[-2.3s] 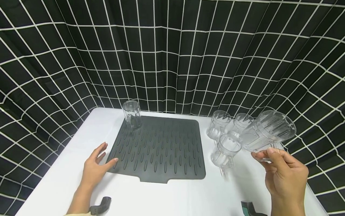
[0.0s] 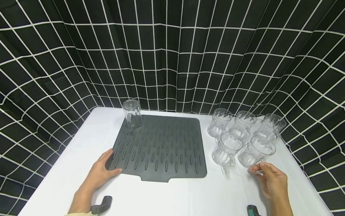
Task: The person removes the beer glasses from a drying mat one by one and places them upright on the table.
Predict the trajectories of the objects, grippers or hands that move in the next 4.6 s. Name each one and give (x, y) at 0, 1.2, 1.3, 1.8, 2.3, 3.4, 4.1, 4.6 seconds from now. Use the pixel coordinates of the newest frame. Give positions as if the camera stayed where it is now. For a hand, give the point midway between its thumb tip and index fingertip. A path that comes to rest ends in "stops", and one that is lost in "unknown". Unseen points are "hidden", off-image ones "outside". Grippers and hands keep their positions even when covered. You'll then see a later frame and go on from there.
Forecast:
right hand: (262, 164) (264, 164) (264, 163) (282, 161) (310, 163) (239, 133) (185, 122) (168, 119)

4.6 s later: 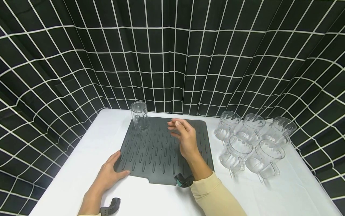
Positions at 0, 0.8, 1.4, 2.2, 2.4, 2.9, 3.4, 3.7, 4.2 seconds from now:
clear glass beer mug: (140, 116) (140, 116) (140, 116) (140, 115) (140, 115) (140, 115) (144, 117) (145, 119) (152, 122)
right hand: (177, 122) (158, 121) (149, 120) (139, 121) (137, 122) (139, 123) (143, 126) (145, 129) (151, 134)

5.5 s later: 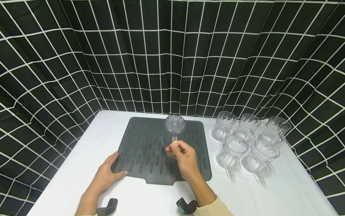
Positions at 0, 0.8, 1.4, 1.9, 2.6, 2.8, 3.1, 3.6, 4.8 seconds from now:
clear glass beer mug: (173, 131) (191, 135) (192, 136) (194, 140) (197, 141) (197, 142) (196, 142) (194, 144) (188, 148)
right hand: (174, 146) (190, 150) (194, 151) (192, 157) (192, 159) (192, 160) (190, 160) (188, 162) (183, 168)

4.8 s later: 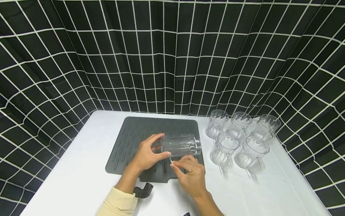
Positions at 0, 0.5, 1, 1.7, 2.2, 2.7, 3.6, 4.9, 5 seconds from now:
clear glass beer mug: (181, 146) (178, 145) (178, 142) (176, 139) (174, 140) (174, 142) (176, 142) (213, 129) (217, 128)
left hand: (171, 144) (168, 144) (167, 142) (169, 146) (173, 148) (173, 150) (170, 149) (136, 146) (133, 146)
right hand: (176, 165) (193, 150) (190, 154) (189, 149) (180, 152) (175, 157) (174, 161) (215, 147) (220, 146)

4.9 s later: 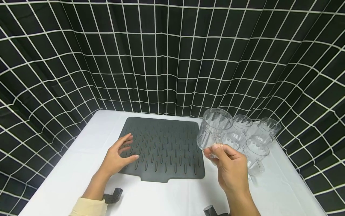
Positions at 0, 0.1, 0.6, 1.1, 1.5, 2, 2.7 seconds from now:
clear glass beer mug: (214, 129) (218, 128) (245, 128) (275, 132) (292, 136) (297, 146) hidden
left hand: (138, 145) (135, 145) (124, 147) (118, 150) (117, 156) (120, 160) unknown
right hand: (215, 147) (220, 146) (250, 144) (280, 149) (298, 153) (306, 162) unknown

